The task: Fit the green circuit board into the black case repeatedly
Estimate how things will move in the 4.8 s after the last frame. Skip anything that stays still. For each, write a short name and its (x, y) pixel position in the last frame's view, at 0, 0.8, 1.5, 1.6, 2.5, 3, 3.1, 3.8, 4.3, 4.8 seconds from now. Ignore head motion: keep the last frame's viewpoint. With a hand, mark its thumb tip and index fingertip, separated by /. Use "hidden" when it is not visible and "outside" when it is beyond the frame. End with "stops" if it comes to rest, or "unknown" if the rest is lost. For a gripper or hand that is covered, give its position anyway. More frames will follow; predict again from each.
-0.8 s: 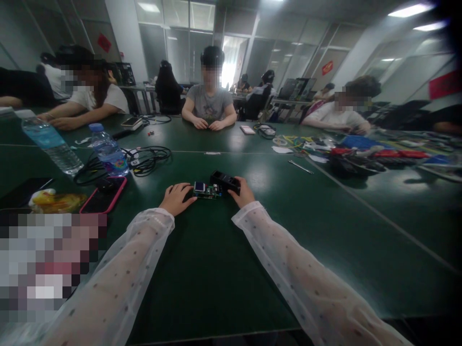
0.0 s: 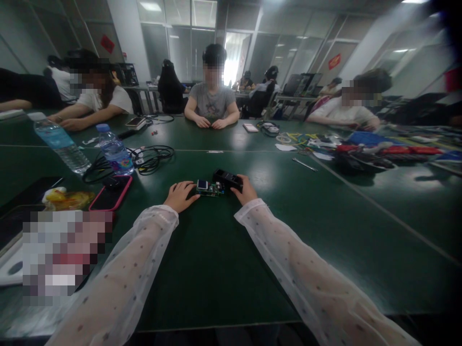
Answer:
black plastic case: (228, 180) (228, 180) (228, 181) (228, 180) (228, 180) (228, 179) (228, 180) (216, 180) (213, 187) (211, 190)
right hand: (232, 189)/(237, 175) (233, 189)/(237, 175) (233, 189)/(237, 175) (233, 189)/(237, 175) (233, 188)/(237, 175) (233, 189)/(237, 176) (233, 189)/(237, 176) (222, 191)/(228, 175) (220, 197)/(221, 180) (220, 199)/(218, 183)

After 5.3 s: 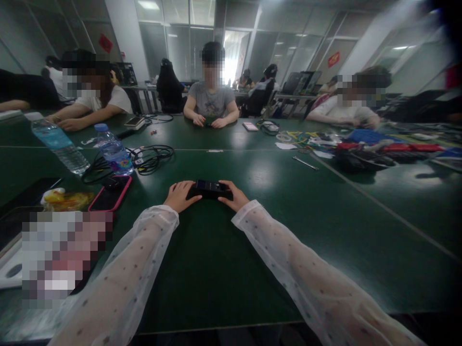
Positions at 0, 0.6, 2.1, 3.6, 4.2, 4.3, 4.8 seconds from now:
black plastic case: (212, 189) (213, 190) (236, 173) (229, 180) (227, 174) (221, 176) (211, 187)
right hand: (220, 200)/(219, 182) (220, 199)/(220, 184) (236, 181)/(245, 173) (232, 188)/(237, 176) (230, 183)/(238, 171) (226, 185)/(233, 172) (218, 196)/(219, 180)

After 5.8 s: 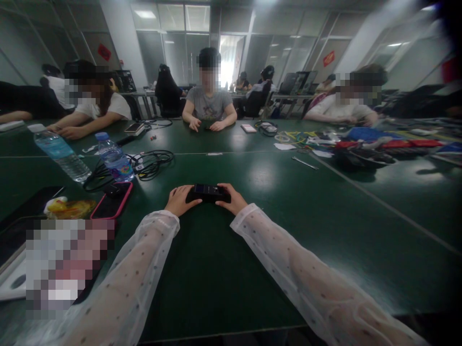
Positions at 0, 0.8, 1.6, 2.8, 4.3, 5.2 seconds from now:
black plastic case: (211, 193) (220, 180) (229, 180) (229, 182) (229, 182) (211, 190)
right hand: (218, 203)/(218, 186) (225, 190)/(230, 178) (233, 189)/(238, 178) (232, 190)/(237, 179) (232, 190)/(238, 179) (218, 199)/(220, 183)

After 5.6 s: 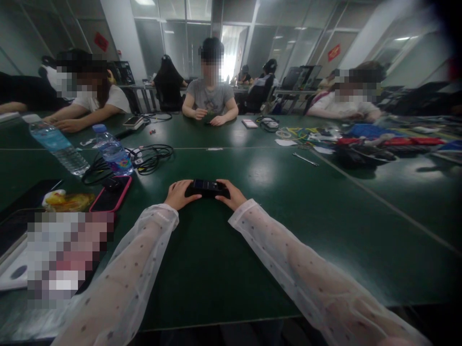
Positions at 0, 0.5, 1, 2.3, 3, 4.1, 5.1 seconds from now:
black plastic case: (210, 188) (210, 188) (210, 188) (209, 189) (210, 189) (229, 174) (226, 179)
right hand: (217, 197)/(216, 181) (217, 197)/(217, 181) (217, 198)/(217, 181) (217, 198)/(217, 181) (216, 198)/(217, 181) (232, 183)/(239, 172) (230, 187)/(234, 175)

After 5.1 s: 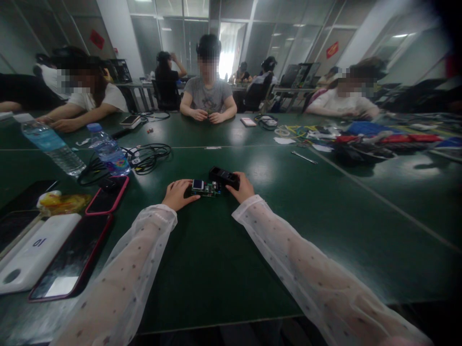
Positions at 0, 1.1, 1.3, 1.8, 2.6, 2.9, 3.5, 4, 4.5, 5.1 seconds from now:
black plastic case: (224, 178) (225, 178) (228, 172) (210, 182) (208, 188) (208, 188) (208, 188) (210, 191) (211, 196) (212, 196)
left hand: (199, 196)/(194, 185) (199, 196)/(194, 186) (199, 196)/(194, 185) (199, 196)/(194, 185) (199, 195)/(194, 183) (199, 195)/(194, 183) (199, 195)/(194, 183) (199, 198)/(194, 185) (200, 205)/(195, 190) (201, 205)/(196, 190)
right hand: (228, 187)/(233, 174) (230, 185)/(235, 173) (230, 181)/(237, 171) (218, 191)/(221, 176) (216, 197)/(216, 181) (216, 197)/(216, 181) (215, 197)/(216, 181) (217, 200)/(217, 183) (218, 207)/(219, 189) (219, 206)/(219, 189)

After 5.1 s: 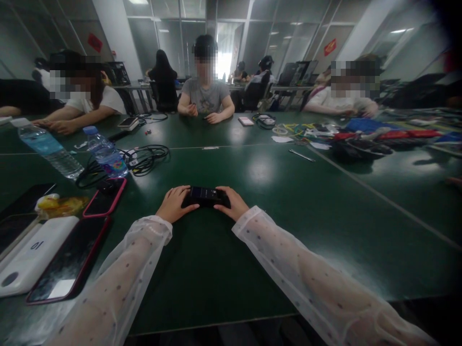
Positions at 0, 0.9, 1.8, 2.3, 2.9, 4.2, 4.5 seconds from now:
black plastic case: (209, 196) (209, 188) (225, 182) (225, 182) (225, 182) (226, 182) (217, 179)
right hand: (216, 206)/(216, 189) (218, 199)/(222, 183) (229, 191)/(235, 180) (229, 192)/(234, 180) (229, 192)/(235, 179) (230, 190)/(236, 179) (224, 192)/(232, 176)

